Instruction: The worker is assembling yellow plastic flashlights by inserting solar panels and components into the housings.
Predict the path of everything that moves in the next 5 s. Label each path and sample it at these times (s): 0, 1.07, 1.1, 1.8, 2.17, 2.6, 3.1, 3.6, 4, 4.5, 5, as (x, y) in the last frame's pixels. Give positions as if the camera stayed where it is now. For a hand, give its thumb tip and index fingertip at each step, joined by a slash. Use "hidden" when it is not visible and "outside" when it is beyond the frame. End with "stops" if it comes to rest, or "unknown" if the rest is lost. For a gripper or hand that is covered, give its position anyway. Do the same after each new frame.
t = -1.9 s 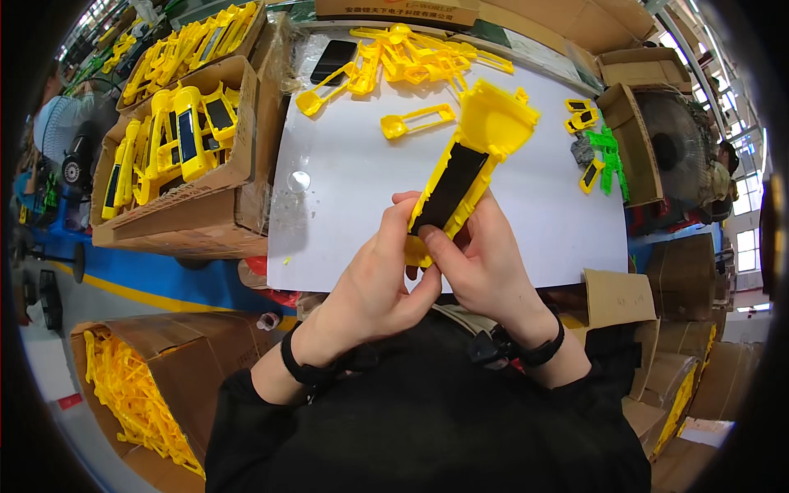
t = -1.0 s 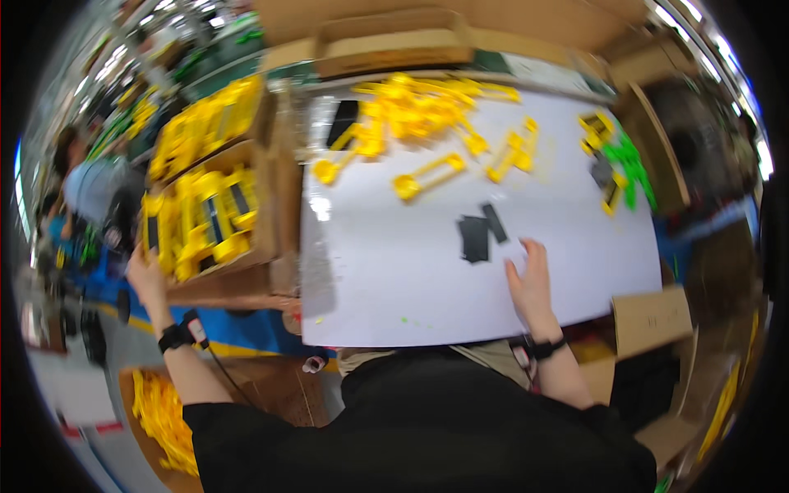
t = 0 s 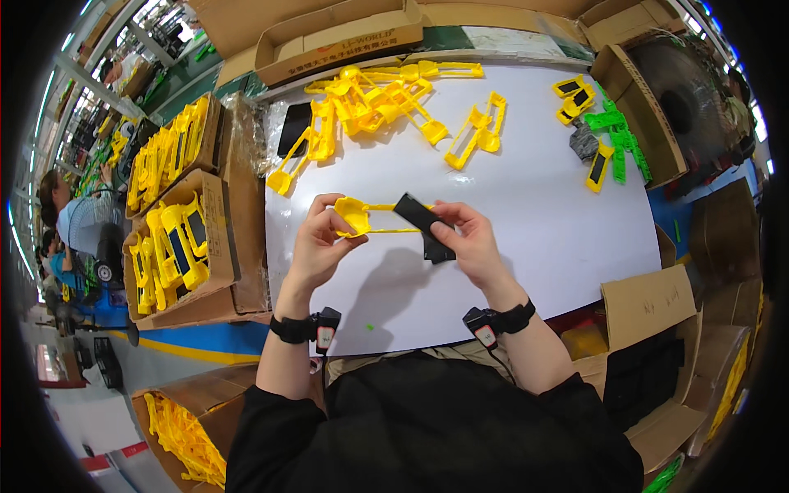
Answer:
yellow flashlight housing: (380, 218) (398, 237) (398, 238) (416, 240) (417, 241) (414, 247) (416, 249) (420, 249) (420, 252) (419, 256) (418, 259)
black solar panel: (420, 216) (404, 249) (404, 251) (412, 259) (417, 261) (413, 259) (416, 260) (420, 261) (420, 266) stops
left hand: (364, 240)/(351, 234) (405, 237)/(409, 234) (403, 236)/(410, 238) (418, 236)/(421, 237) (422, 238)/(425, 233) (415, 234)/(419, 230) (416, 231)/(425, 232) (416, 230)/(427, 238) (421, 240)/(432, 247) (416, 239)/(428, 244) (415, 240)/(423, 242)
right hand: (433, 227)/(431, 212) (408, 261)/(413, 247) (408, 263)/(414, 249) (411, 274)/(417, 250) (411, 286)/(423, 251) (408, 288)/(421, 260) (423, 269)/(424, 262) (423, 274)/(431, 262) (425, 276)/(439, 259) (420, 282)/(439, 263) (431, 286)/(432, 277)

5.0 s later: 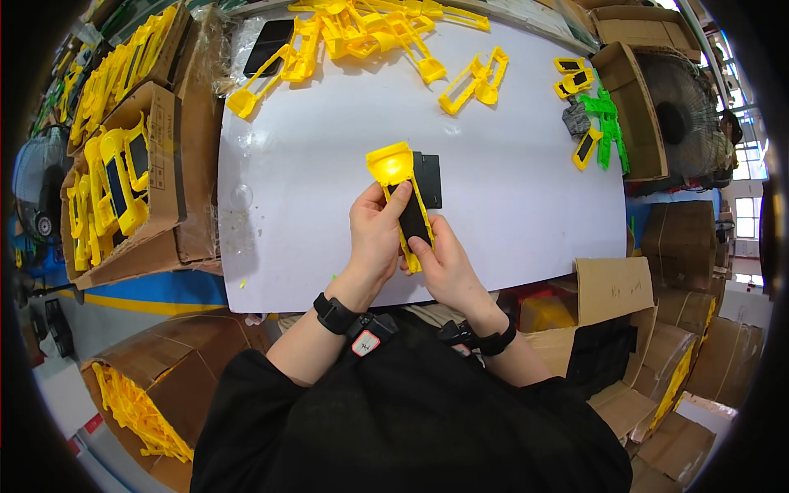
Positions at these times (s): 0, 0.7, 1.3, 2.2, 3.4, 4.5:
yellow flashlight housing: (403, 203) (411, 207) (402, 205) (444, 189) (414, 204) (403, 162)
black solar panel: (411, 216) (415, 220) (407, 216) (438, 205) (411, 219) (405, 180)
left hand: (404, 181)/(410, 185) (414, 188)/(418, 209) (408, 187)/(408, 201) (418, 245)/(419, 220) (419, 260)/(413, 240) (410, 208)/(411, 197)
right hand: (414, 236)/(413, 226) (415, 238)/(415, 235) (416, 231)/(409, 226) (437, 246)/(445, 216) (422, 249)/(422, 253) (406, 240)/(417, 198)

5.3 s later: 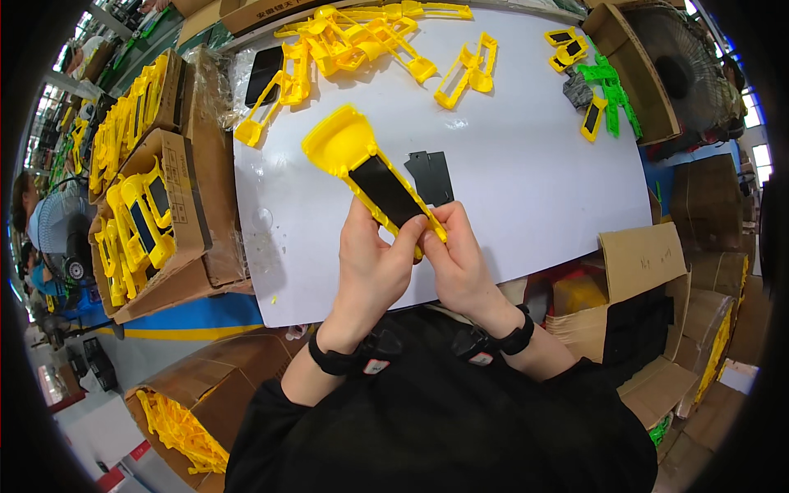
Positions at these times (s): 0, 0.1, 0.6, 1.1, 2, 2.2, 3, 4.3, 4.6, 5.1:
yellow flashlight housing: (375, 182) (378, 184) (395, 183) (407, 177) (397, 174) (402, 170) (433, 187) (426, 240) (433, 236) (424, 228)
black solar panel: (387, 194) (390, 194) (407, 196) (414, 196) (405, 195) (402, 186) (433, 198) (429, 255) (435, 251) (415, 240)
left hand: (417, 217)/(402, 198) (419, 219)/(404, 197) (404, 173)/(418, 190) (411, 177)/(423, 189) (398, 171)/(408, 184) (408, 178)/(405, 185) (405, 220)/(411, 211) (421, 280)/(420, 263) (427, 279)/(430, 260) (384, 212)/(439, 229)
right hand: (425, 227)/(423, 221) (426, 231)/(426, 224) (420, 224)/(424, 224) (416, 224)/(410, 228) (407, 224)/(397, 230) (408, 217)/(399, 224) (431, 211)/(415, 201) (426, 292)/(416, 273) (428, 290)/(419, 271) (426, 216)/(443, 185)

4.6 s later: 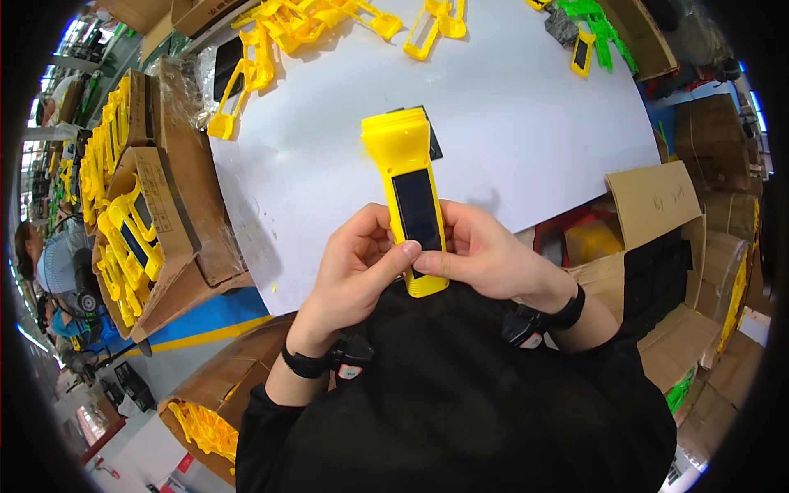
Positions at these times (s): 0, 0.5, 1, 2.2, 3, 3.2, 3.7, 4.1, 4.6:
yellow flashlight housing: (411, 201) (401, 193) (398, 184) (378, 180) (107, 279) (98, 274) hidden hidden hidden
black solar panel: (418, 216) (397, 207) (396, 201) (381, 196) (106, 287) hidden hidden hidden hidden
yellow flashlight housing: (231, 102) (231, 102) (231, 102) (231, 102) (231, 102) (231, 102) (239, 100) (258, 159) (368, 150)
black solar panel: hidden hidden hidden hidden (419, 136) (421, 138) (428, 146) (431, 144) (383, 153)
yellow flashlight housing: hidden hidden hidden hidden hidden (247, 66) (247, 66) (257, 108) (308, 109)
left hand: (412, 249)/(415, 227) (359, 182)/(424, 191) (348, 184)/(413, 189) (363, 205)/(398, 216) (101, 306)/(103, 305) (119, 280)/(110, 281) (245, 125)/(233, 121) (269, 184)/(260, 177) (344, 135)/(359, 118)
right hand: (416, 261)/(406, 240) (400, 180)/(418, 143) (389, 173)/(380, 173) (376, 188)/(378, 167) (439, 149)/(455, 128) (430, 150)/(445, 127) (433, 163)/(445, 147) (432, 154)/(437, 145) (386, 151)/(382, 150)

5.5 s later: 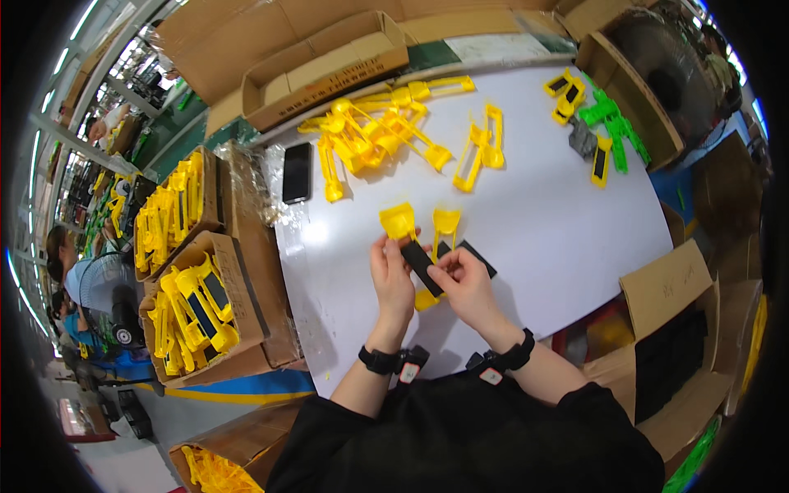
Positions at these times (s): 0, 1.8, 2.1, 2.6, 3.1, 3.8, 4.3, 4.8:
yellow flashlight housing: (409, 253) (418, 291) (419, 294) (414, 297) (396, 298) (409, 301) (414, 301) (415, 305)
black solar panel: (422, 267) (432, 286) (435, 291) (431, 290) (417, 300) (425, 303) (432, 304) (433, 309)
left hand: (394, 245)/(395, 233) (425, 273)/(430, 271) (427, 276)/(435, 276) (419, 273)/(425, 270) (403, 281)/(406, 275) (414, 286)/(424, 290) (421, 284)/(429, 285) (419, 283)/(425, 282)
right hand: (433, 270)/(436, 272) (438, 292)/(439, 286) (442, 294)/(444, 288) (436, 300)/(438, 292) (422, 314)/(418, 302) (432, 319)/(435, 308) (430, 324)/(440, 302) (428, 332)/(443, 303)

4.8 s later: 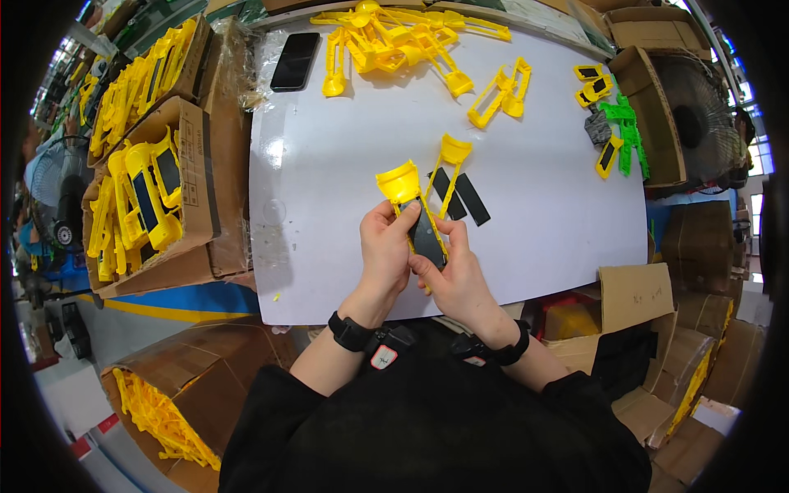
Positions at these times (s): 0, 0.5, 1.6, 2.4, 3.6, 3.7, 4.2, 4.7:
yellow flashlight housing: (413, 219) (414, 213) (411, 204) (426, 189) (424, 229) (413, 226) (405, 201) (197, 178)
black solar panel: (422, 233) (422, 224) (414, 216) (431, 199) (429, 248) (417, 246) (405, 231) (210, 197)
left hand: (413, 199)/(418, 200) (414, 195)/(420, 200) (409, 189)/(413, 207) (435, 226)/(431, 216) (405, 232)/(444, 256) (372, 224)/(435, 264) (378, 269)/(390, 258) (224, 250)/(212, 236)
right hand: (412, 258)/(432, 230) (427, 245)/(429, 239) (424, 246)/(422, 227) (441, 235)/(436, 225) (442, 214)/(412, 197) (426, 222)/(405, 205) (404, 220)/(390, 184) (431, 219)/(428, 190)

